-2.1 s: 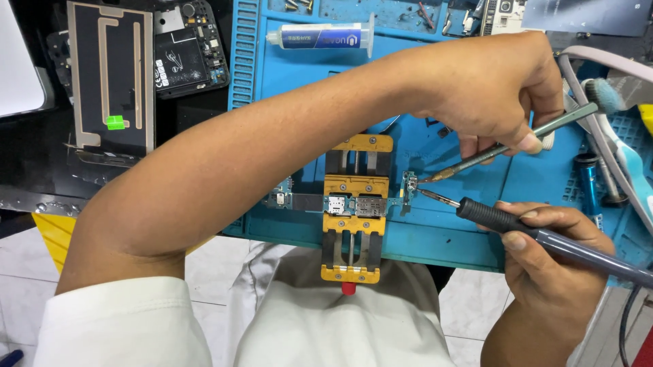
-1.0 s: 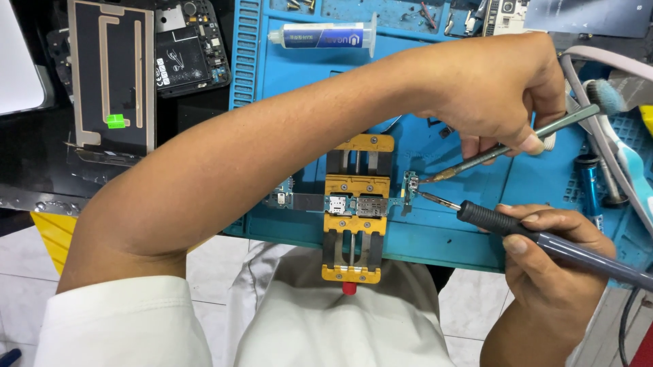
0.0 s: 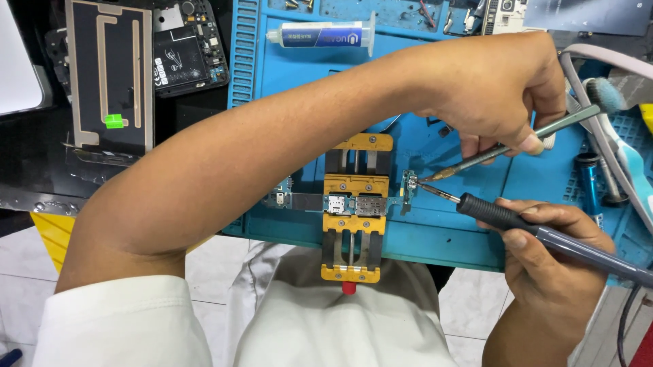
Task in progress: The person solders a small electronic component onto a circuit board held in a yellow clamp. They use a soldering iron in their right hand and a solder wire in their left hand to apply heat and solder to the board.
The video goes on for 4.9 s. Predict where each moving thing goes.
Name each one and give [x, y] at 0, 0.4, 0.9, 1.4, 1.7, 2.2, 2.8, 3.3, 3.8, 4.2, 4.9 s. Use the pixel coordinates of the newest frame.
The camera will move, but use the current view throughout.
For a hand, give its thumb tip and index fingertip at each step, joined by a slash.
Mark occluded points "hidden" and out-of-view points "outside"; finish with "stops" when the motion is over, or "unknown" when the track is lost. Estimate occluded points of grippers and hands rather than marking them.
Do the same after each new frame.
soldering iron with blue-grey handle: [540, 232] [539, 233] [543, 223] [544, 220] [545, 221] [542, 220] [542, 222] [541, 233] [519, 277] [541, 239] [543, 229]
right hand: [510, 235]/[526, 216] [509, 235]/[525, 215] [519, 223]/[526, 204] [529, 212]/[531, 200] [524, 218]/[533, 201] [515, 225]/[540, 207] [515, 224]/[540, 208] [510, 234]/[540, 219] [479, 265]/[517, 266] [512, 232]/[540, 223] [518, 226]/[546, 214]

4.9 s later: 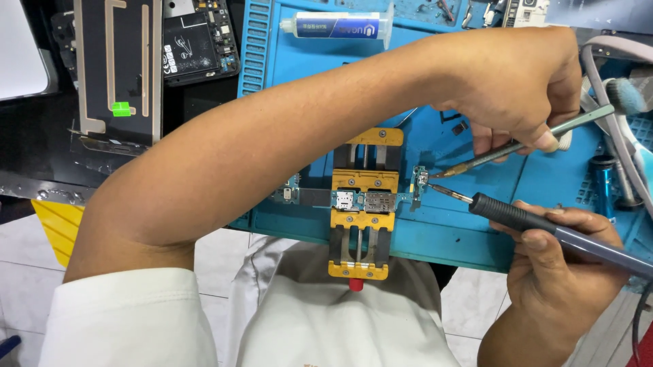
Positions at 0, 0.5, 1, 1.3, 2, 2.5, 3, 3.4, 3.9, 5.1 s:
soldering iron with blue-grey handle: [556, 232] [562, 233] [559, 234] [558, 241] [561, 243] [571, 229] [579, 229] [567, 245] [522, 291] [582, 210]
left hand: [557, 149]/[551, 143] [557, 150]/[545, 143] [556, 150]/[551, 144] [557, 150]/[548, 143] [558, 153]/[536, 143] [556, 153]/[534, 139] [557, 154]/[531, 138] [557, 151]/[535, 137] [561, 150]/[532, 141] [560, 154]/[533, 134]
right hand: [530, 229]/[559, 217] [541, 230]/[563, 216] [536, 229]/[562, 219] [527, 230]/[563, 226] [524, 228]/[567, 227] [535, 219]/[574, 217] [542, 217]/[583, 215] [524, 226]/[568, 229] [474, 272]/[507, 275] [558, 205]/[581, 189]

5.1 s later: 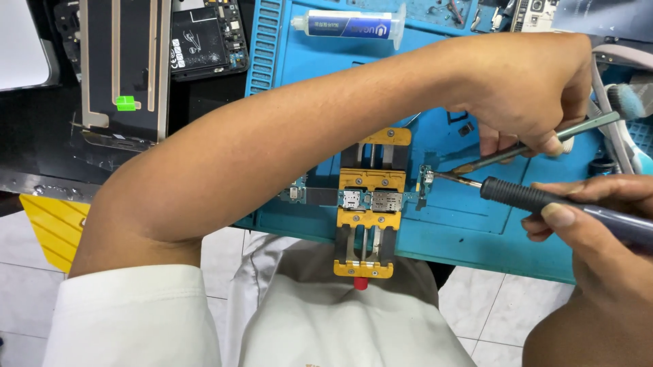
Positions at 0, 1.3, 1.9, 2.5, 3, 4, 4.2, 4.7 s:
soldering iron with blue-grey handle: [580, 211] [564, 219] [565, 214] [566, 218] [567, 216] [537, 228] [487, 248] [470, 258]
slim metal craft knife: [531, 146] [529, 145] [528, 145] [527, 144] [527, 144] [500, 158] [452, 192] [438, 210]
left hand: [561, 157]/[535, 137] [560, 152]/[542, 142] [559, 151]/[542, 142] [558, 151]/[546, 141] [558, 150]/[546, 139] [527, 163]/[531, 157] [479, 191]/[476, 187] [461, 209]/[462, 204]
right hand: [556, 206]/[578, 191] [531, 230]/[559, 220] [534, 222]/[563, 214] [530, 229]/[562, 222] [543, 226]/[565, 204] [506, 236]/[530, 220] [465, 253]/[481, 239] [449, 264]/[460, 249]

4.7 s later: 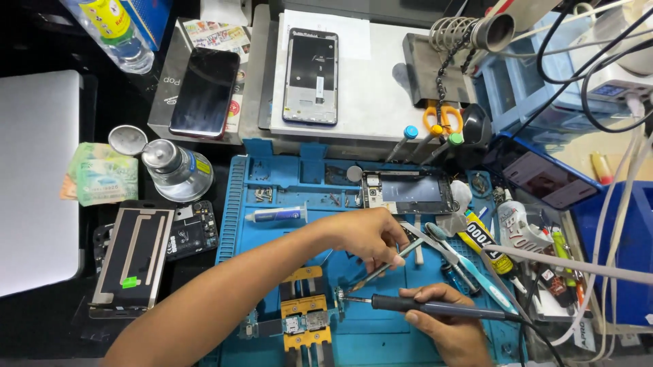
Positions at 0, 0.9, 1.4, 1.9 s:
soldering iron with blue-grey handle: [423, 307] [480, 259] [489, 276] [576, 335]
slim metal craft knife: [387, 266] [439, 203] stops
left hand: [402, 264]/[406, 260] [458, 206]/[462, 202] [456, 207]/[458, 206] [454, 207]/[455, 205]
right hand: [407, 313]/[415, 299] [458, 265]/[474, 248] [468, 283]/[481, 264] [549, 334]/[570, 314]

